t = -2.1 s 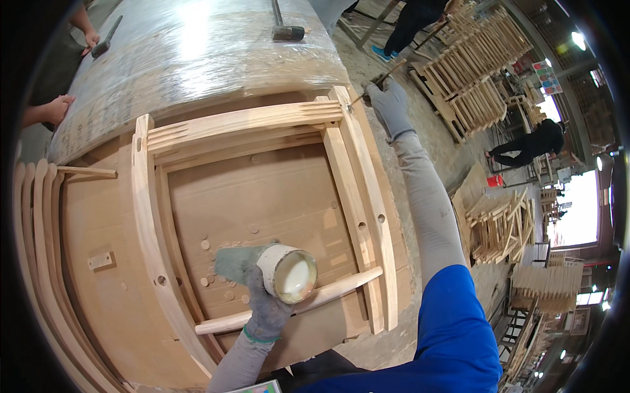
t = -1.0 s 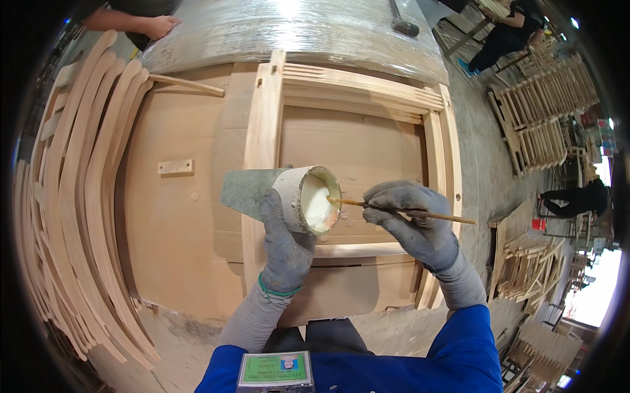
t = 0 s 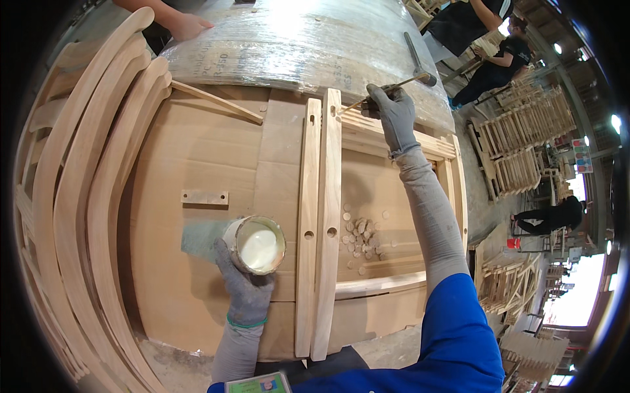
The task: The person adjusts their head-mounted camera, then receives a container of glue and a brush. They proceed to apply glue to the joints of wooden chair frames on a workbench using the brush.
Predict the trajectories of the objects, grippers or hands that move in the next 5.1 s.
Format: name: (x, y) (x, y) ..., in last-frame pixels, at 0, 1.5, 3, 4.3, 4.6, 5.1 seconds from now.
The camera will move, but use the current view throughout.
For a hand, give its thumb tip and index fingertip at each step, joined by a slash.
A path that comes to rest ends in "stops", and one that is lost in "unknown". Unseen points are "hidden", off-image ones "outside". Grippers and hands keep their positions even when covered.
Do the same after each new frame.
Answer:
white glue cup with metal scraper blade: (254, 245) (237, 269) (94, 348) (80, 339) outside outside
thin wooden glue brush: (379, 92) (358, 121) (458, 327) (476, 331) (473, 333) (468, 348)
left hand: (215, 241)/(238, 223) (199, 265)/(227, 241) unknown
right hand: (373, 85)/(374, 93) (358, 133)/(351, 127) (470, 320)/(464, 321) (476, 335)/(477, 325) (479, 332)/(476, 331) (475, 345)/(469, 348)

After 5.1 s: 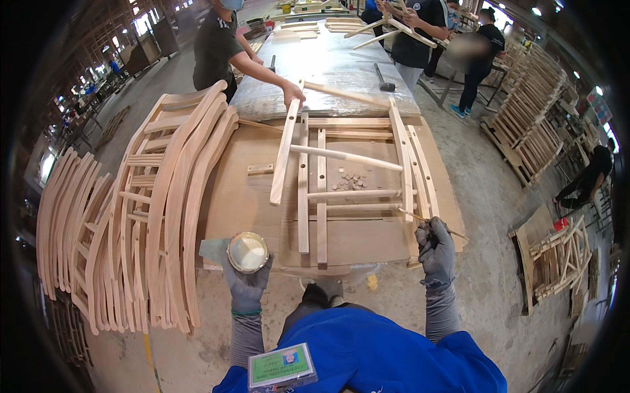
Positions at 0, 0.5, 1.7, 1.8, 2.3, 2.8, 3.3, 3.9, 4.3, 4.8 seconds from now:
white glue cup with metal scraper blade: (247, 252) (247, 264) (159, 324) (149, 326) (135, 327) (133, 302) (133, 298) (133, 298) (123, 293) (115, 276)
thin wooden glue brush: (431, 223) (419, 222) (164, 289) (148, 304) (127, 299) (126, 264) (112, 219) (113, 228) (106, 223) (107, 259)
left hand: (223, 251)/(240, 237) (222, 266)/(241, 250) (162, 332)/(151, 321) (157, 334)/(141, 325) (136, 333)/(128, 321) (130, 307)/(129, 298) (134, 298)/(130, 300) (139, 296)/(127, 300) (129, 290)/(118, 293) (107, 279)/(112, 267)
right hand: (439, 220)/(434, 223) (423, 221)/(420, 218) (162, 300)/(161, 289) (149, 319)/(143, 307) (125, 296)/(126, 294) (123, 257)/(125, 257) (111, 228)/(116, 224) (115, 235)/(117, 230) (105, 230)/(107, 227) (108, 266)/(107, 262)

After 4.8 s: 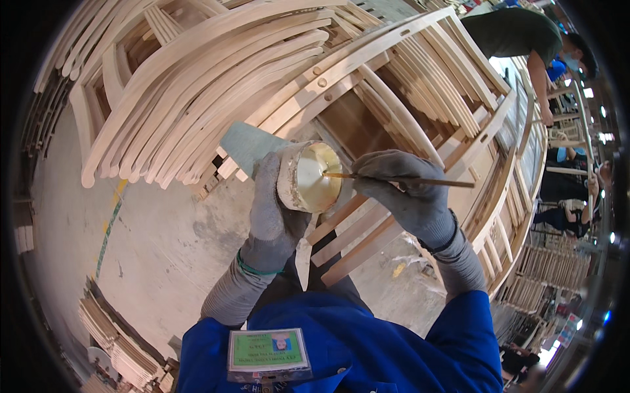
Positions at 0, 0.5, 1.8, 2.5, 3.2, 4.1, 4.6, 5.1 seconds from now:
white glue cup with metal scraper blade: (308, 177) (364, 198) (335, 195) (366, 205) (437, 193) (399, 175) (391, 156) (353, 102)
thin wooden glue brush: (396, 179) (403, 217) (450, 222) (448, 262) (471, 204) (495, 117) (499, 120) (498, 152)
left hand: (265, 161)/(301, 144) (345, 194)/(359, 171) (312, 177)/(323, 172) (360, 212)/(357, 173) (425, 164)/(442, 173) (377, 148)/(401, 153) (369, 121)/(389, 135) (329, 71)/(354, 86)
right hand: (367, 183)/(371, 170) (424, 218)/(414, 212) (440, 209)/(443, 216) (426, 255)/(439, 246) (485, 201)/(476, 197) (488, 122)/(491, 122) (492, 122)/(494, 122) (492, 147)/(488, 148)

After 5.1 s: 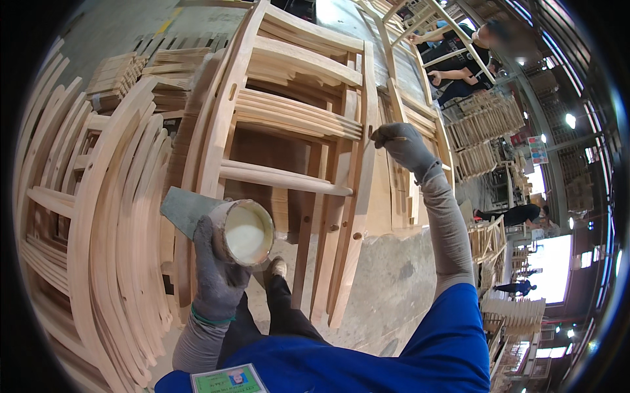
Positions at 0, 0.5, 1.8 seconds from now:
white glue cup with metal scraper blade: (241, 232) (218, 214) (166, 210)
thin wooden glue brush: (390, 139) (296, 209) (265, 59)
left hand: (199, 226)/(227, 208) (187, 220)/(190, 200) (129, 211)/(154, 193)
right hand: (382, 139)/(378, 140) (273, 225)/(267, 206) (250, 59)/(256, 65)

